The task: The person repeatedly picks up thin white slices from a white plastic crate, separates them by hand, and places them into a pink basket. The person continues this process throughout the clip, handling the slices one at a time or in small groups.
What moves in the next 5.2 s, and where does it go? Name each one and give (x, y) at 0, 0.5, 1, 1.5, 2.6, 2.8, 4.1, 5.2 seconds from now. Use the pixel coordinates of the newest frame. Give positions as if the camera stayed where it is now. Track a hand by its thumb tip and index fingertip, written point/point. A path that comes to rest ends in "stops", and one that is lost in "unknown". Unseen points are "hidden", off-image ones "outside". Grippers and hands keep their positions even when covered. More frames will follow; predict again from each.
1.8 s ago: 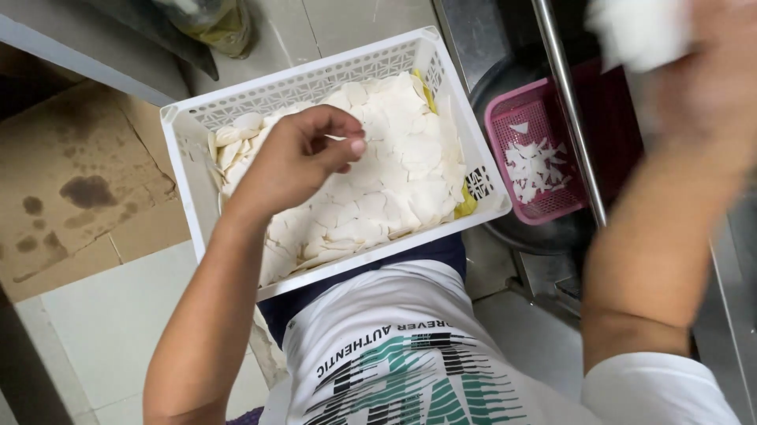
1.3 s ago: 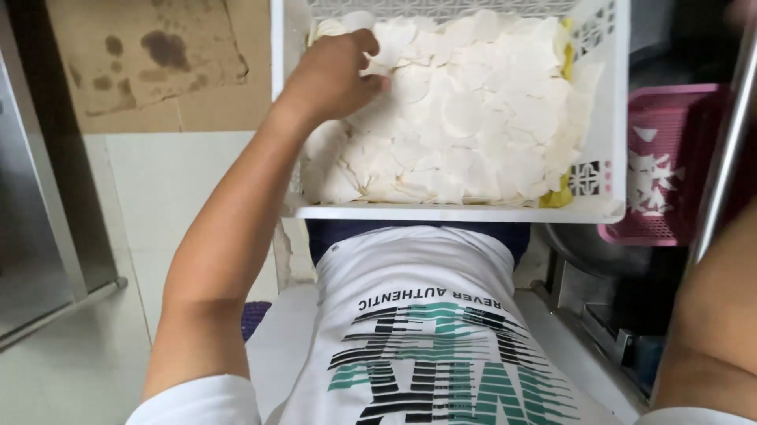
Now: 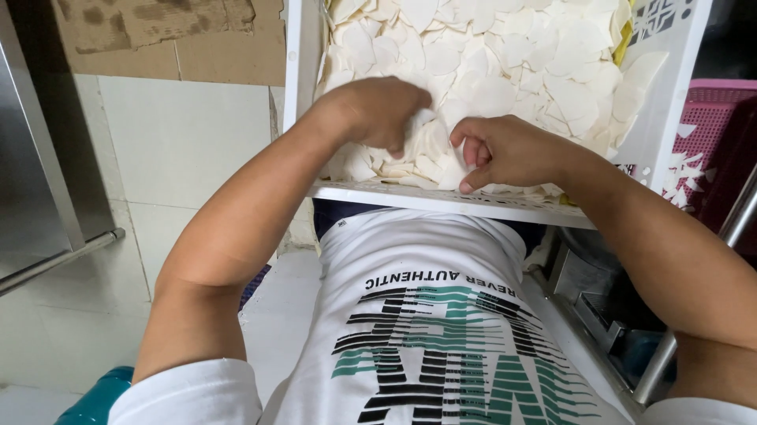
bunch of thin white slices: (421, 123) (458, 81) (474, 75) (475, 82) (469, 91) (457, 96) (454, 79) (461, 142)
left hand: (393, 160)/(423, 111) (453, 97)/(460, 74) (451, 89)/(481, 48) (493, 63)/(483, 67) (471, 109)/(468, 89) (453, 114)/(466, 90) (457, 72)/(470, 47) (457, 182)/(472, 145)
right hand: (461, 194)/(453, 154) (522, 46)/(496, 50) (500, 71)/(495, 46) (489, 82)/(492, 60) (472, 98)/(474, 98) (496, 93)/(497, 93) (752, 107)/outside (506, 159)/(491, 139)

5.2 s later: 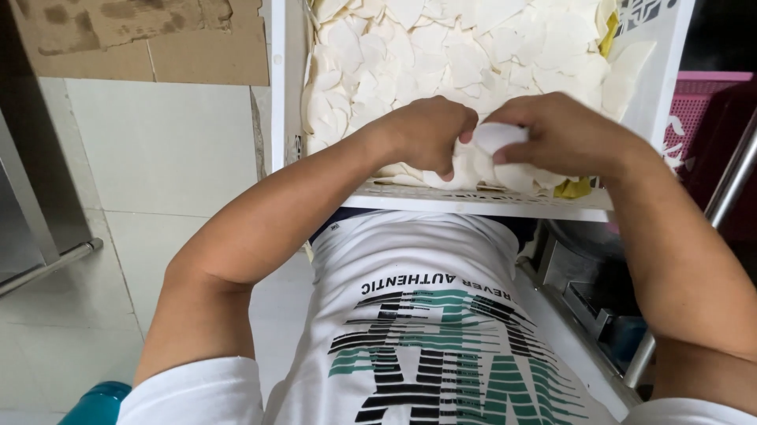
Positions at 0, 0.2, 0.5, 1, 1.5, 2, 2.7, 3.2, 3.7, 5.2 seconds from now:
bunch of thin white slices: (448, 142) (449, 151) (449, 117) (460, 87) (457, 85) (430, 90) (439, 88) (398, 13) (405, 14) outside
small stack of white oval slices: (499, 137) (484, 158) (516, 115) (548, 76) (514, 69) (465, 104) (514, 7) outside outside hidden
left hand: (445, 182)/(458, 144) (432, 168)/(447, 141) (442, 118)/(447, 110) (462, 92)/(471, 69) (469, 86)/(471, 69) (426, 108)/(433, 87) (422, 98)/(438, 85) (393, 30)/(392, 19) (400, 32)/(398, 20) outside
right hand: (493, 159)/(477, 139) (479, 183)/(459, 147) (497, 136)/(491, 127) (514, 86)/(513, 77) (497, 87)/(502, 83) (476, 124)/(455, 86) (493, 41)/outside outside (490, 12)/outside unknown

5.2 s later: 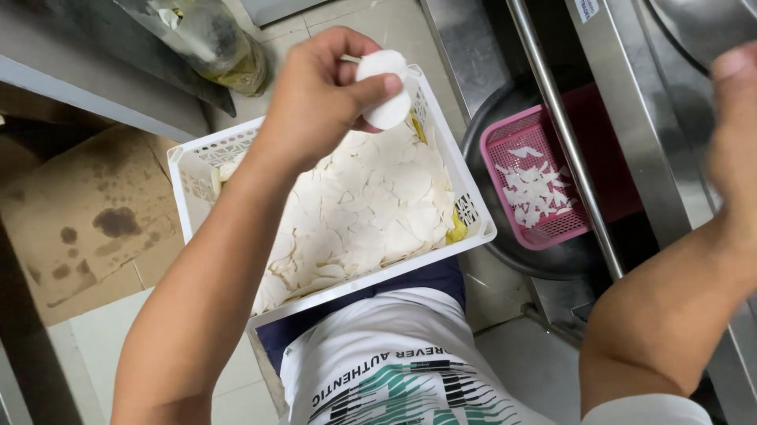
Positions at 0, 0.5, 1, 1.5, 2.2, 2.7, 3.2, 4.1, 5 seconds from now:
bunch of thin white slices: hidden hidden hidden hidden hidden (358, 180) (340, 168) (314, 176) (316, 178)
left hand: (396, 86)/(379, 68) (575, 21)/(572, 17) (324, 109)/(320, 104) (310, 211)/(301, 174) (342, 203)/(322, 169) (314, 190)/(327, 171) (339, 185)/(324, 156) (320, 178)/(306, 169) (313, 177)/(313, 166)

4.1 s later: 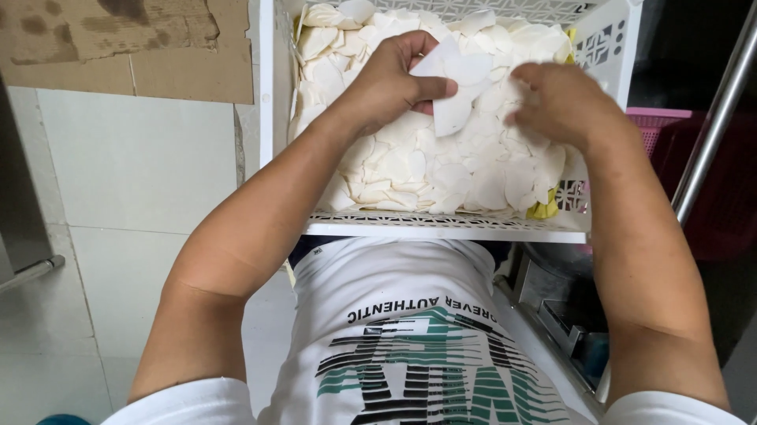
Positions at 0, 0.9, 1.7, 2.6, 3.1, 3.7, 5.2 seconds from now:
bunch of thin white slices: (452, 83) (445, 84) (474, 96) (616, 90) (578, 102) (551, 116) hidden
left hand: (458, 89)/(447, 69) (444, 81)/(450, 66) (457, 90)/(465, 72) (635, 119)/(629, 72) (582, 123)/(572, 73) (559, 126)/(530, 52) unknown
right hand: (505, 116)/(514, 81) (526, 114)/(533, 80) (495, 99)/(507, 87) (620, 107)/(635, 53) (604, 111)/(606, 96) (644, 116)/(641, 88) unknown

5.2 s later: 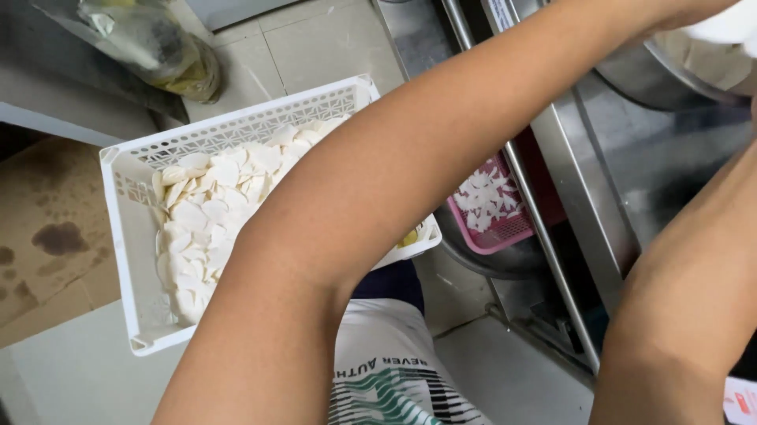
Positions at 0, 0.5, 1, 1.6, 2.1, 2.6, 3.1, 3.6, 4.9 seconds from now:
bunch of thin white slices: hidden hidden hidden (287, 156) (265, 160) (256, 175) (278, 182) (267, 191) (260, 173)

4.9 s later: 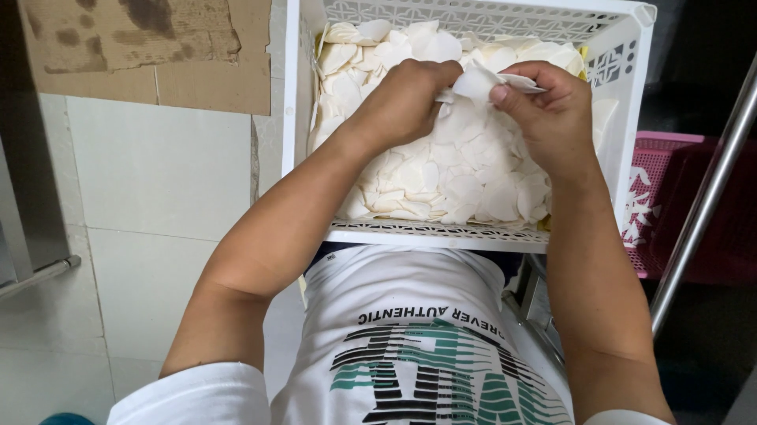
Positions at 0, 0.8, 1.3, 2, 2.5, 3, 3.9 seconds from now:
bunch of thin white slices: (478, 83) (456, 86) (444, 65) (442, 66) (444, 70) (439, 82) (458, 91)
left hand: (430, 106)/(447, 100) (458, 71)/(460, 62) (445, 63)/(433, 47) (441, 62)/(432, 45) (440, 69)/(435, 50) (435, 81)/(448, 55) (441, 96)/(453, 62)
right hand: (491, 93)/(497, 78) (478, 104)/(492, 94) (474, 107)/(475, 108) (465, 115)/(463, 105) (462, 111)/(463, 107) (467, 115)/(471, 113) (459, 108)/(463, 87)

